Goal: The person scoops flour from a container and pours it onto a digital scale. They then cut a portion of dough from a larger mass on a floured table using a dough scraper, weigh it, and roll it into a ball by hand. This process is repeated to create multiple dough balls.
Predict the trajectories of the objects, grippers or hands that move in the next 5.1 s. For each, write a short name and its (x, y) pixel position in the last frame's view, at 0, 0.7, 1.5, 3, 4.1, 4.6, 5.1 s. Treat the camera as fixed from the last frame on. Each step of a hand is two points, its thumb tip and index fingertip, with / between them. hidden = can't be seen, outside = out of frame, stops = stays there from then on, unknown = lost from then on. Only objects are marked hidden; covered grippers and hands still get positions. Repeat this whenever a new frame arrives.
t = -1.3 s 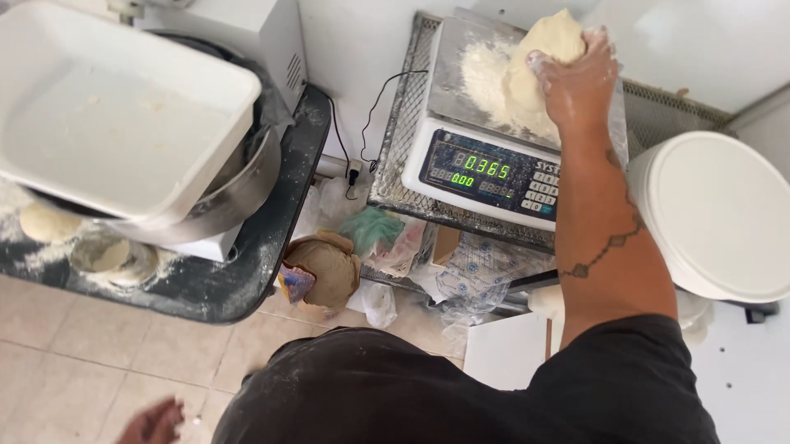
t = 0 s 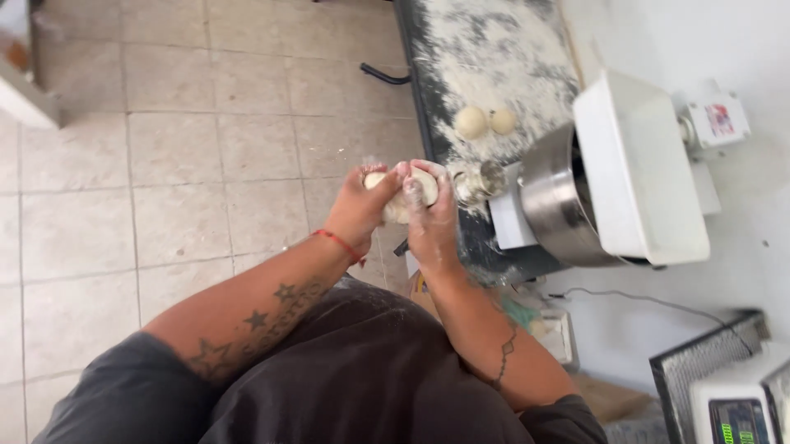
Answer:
portion of pale dough: (401, 194) (351, 149) (399, 88) outside outside outside outside
left hand: (404, 170)/(389, 175) (295, 104)/(339, 106) (361, 36)/(394, 45) outside outside outside outside
right hand: (406, 180)/(413, 166) (348, 111)/(356, 109) (395, 31)/(391, 33) outside outside outside outside

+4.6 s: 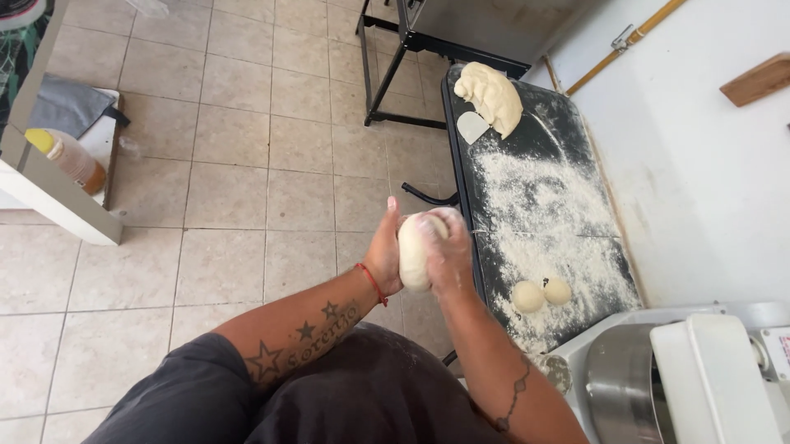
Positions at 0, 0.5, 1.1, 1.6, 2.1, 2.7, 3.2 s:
portion of pale dough: (418, 250) (417, 254) (414, 235) (428, 218) (424, 224) (500, 167) (548, 135)
left hand: (390, 200)/(442, 213) (403, 197)/(432, 200) (405, 197)/(408, 212) (387, 191)/(426, 205) (402, 167)/(444, 172) (479, 131)/(492, 136) (537, 121)/(531, 134)
right hand: (420, 219)/(426, 212) (421, 228)/(410, 228) (429, 212)/(426, 198) (463, 188)/(448, 181) (426, 203)/(433, 190) (524, 141)/(502, 141) (582, 125)/(555, 120)

